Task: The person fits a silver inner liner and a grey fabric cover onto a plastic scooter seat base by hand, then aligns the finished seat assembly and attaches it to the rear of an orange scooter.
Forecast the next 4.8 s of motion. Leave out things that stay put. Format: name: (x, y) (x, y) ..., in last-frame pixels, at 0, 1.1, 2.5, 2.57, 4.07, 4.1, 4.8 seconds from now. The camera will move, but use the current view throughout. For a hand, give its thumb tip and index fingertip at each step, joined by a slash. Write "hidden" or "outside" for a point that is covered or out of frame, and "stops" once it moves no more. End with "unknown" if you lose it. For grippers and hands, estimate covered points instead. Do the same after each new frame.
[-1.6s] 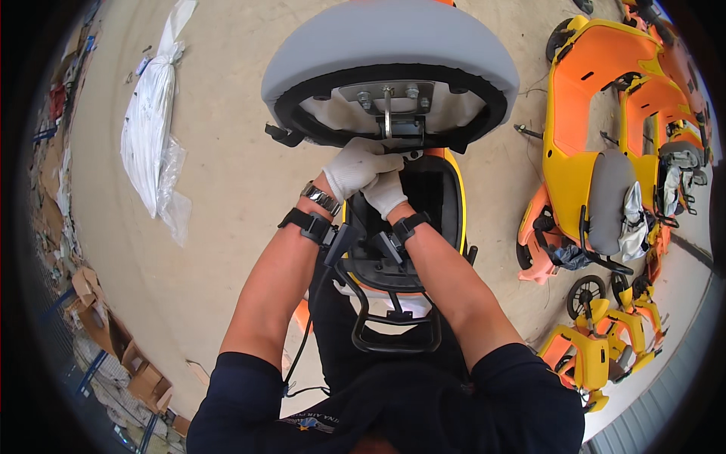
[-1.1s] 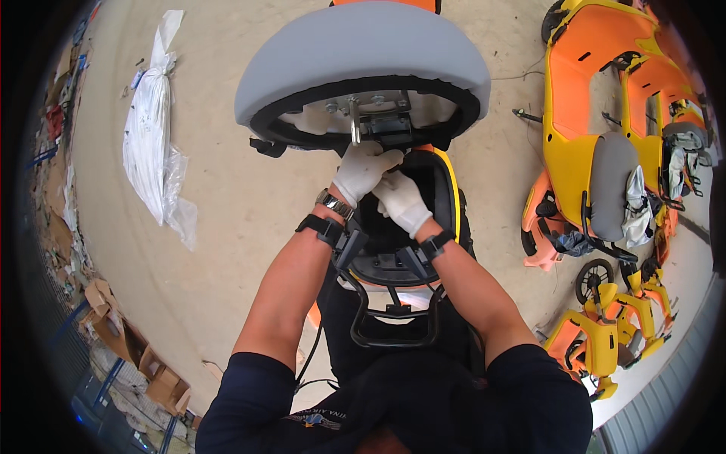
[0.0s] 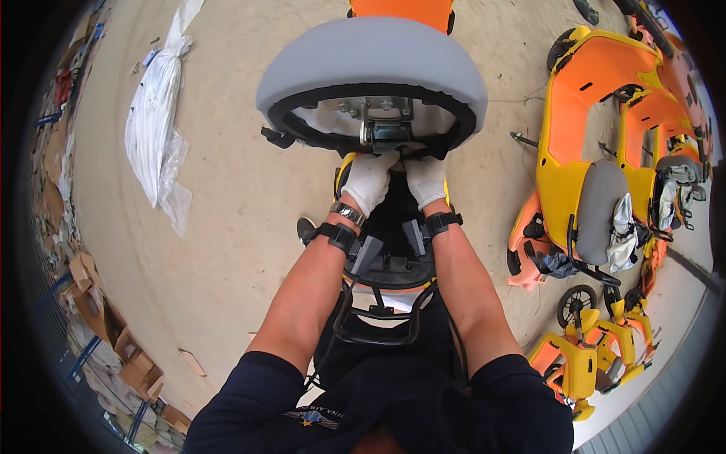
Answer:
grey fabric-covered scooter seat with black straps: (372, 73) (385, 65) (389, 73) (392, 70) (366, 94) stops
left hand: (395, 151)/(386, 168) (398, 157)/(391, 182) (371, 158)/(369, 165) (373, 160)/(372, 163) (396, 149)/(395, 159) (398, 148)/(397, 159) (387, 142)/(392, 143)
right hand: (406, 156)/(403, 155) (397, 148)/(414, 154) (413, 173)/(404, 152) (411, 170)/(405, 152) (391, 158)/(396, 157) (392, 158)/(397, 156) (422, 151)/(417, 146)

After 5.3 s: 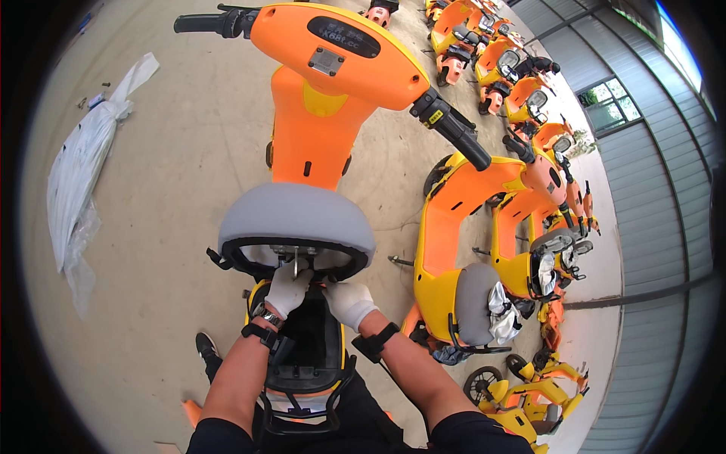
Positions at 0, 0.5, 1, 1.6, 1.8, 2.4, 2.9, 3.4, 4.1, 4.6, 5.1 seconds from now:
grey fabric-covered scooter seat with black straps: (296, 225) (305, 234) (302, 224) (297, 220) (288, 216) (279, 224) (286, 225) (281, 225) (277, 220) (273, 217) (286, 218)
left hand: (311, 272)/(309, 274) (316, 278)/(315, 276) (317, 289)/(315, 287) (310, 273)/(312, 277) (298, 271)/(302, 276) (284, 274)/(289, 275) (300, 285)/(299, 280) (296, 286)/(298, 283) (288, 272)/(292, 270) (287, 273)/(287, 265) (298, 279)/(296, 274)
right hand: (329, 293)/(329, 288) (335, 293)/(338, 293) (311, 281)/(310, 277) (338, 300)/(337, 281) (325, 295)/(319, 268) (306, 273)/(306, 274) (322, 291)/(323, 292) (313, 285)/(308, 275) (300, 280)/(295, 282) (304, 275)/(301, 270) (303, 277)/(296, 278)

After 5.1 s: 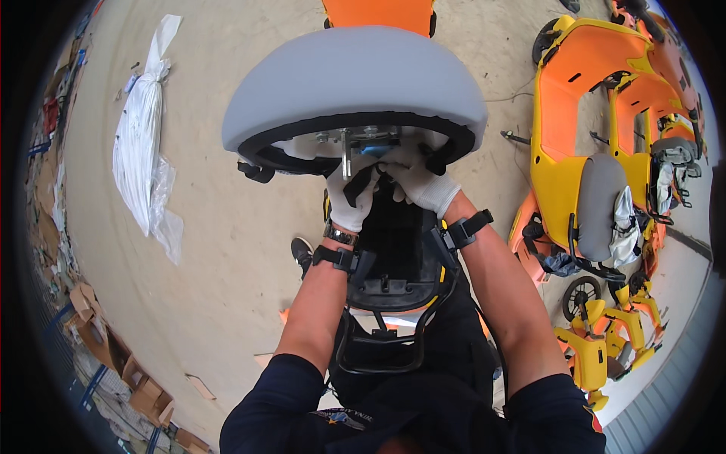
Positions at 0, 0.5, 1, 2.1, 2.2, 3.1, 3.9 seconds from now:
grey fabric-covered scooter seat with black straps: (355, 95) (365, 94) (371, 87) (351, 88) stops
left hand: (382, 170)/(379, 165) (365, 171)/(364, 166) (324, 175)/(323, 174) (294, 151)/(290, 166) (293, 152)/(289, 166) (365, 167)/(363, 172) (373, 167)/(367, 184)
right hand: (389, 167)/(381, 168) (410, 170)/(407, 158) (418, 181)/(421, 172) (406, 144)/(402, 146) (408, 142)/(401, 148) (314, 182)/(318, 164) (387, 175)/(385, 178)

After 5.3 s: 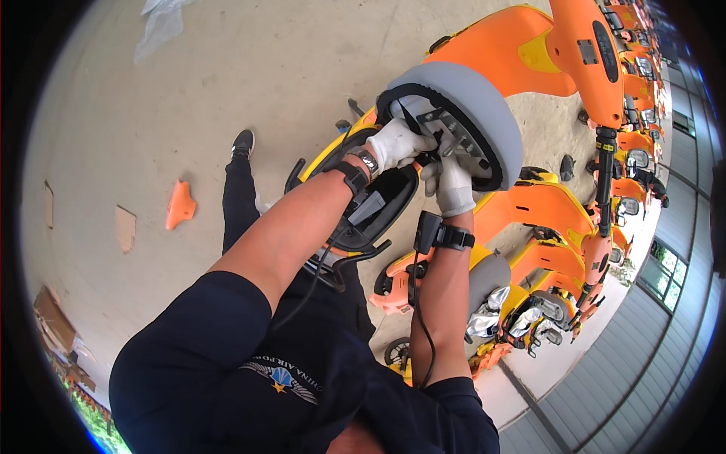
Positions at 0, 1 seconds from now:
left hand: (436, 144)/(433, 143) (422, 137)/(419, 132)
right hand: (445, 143)/(431, 154) (465, 175)/(469, 176)

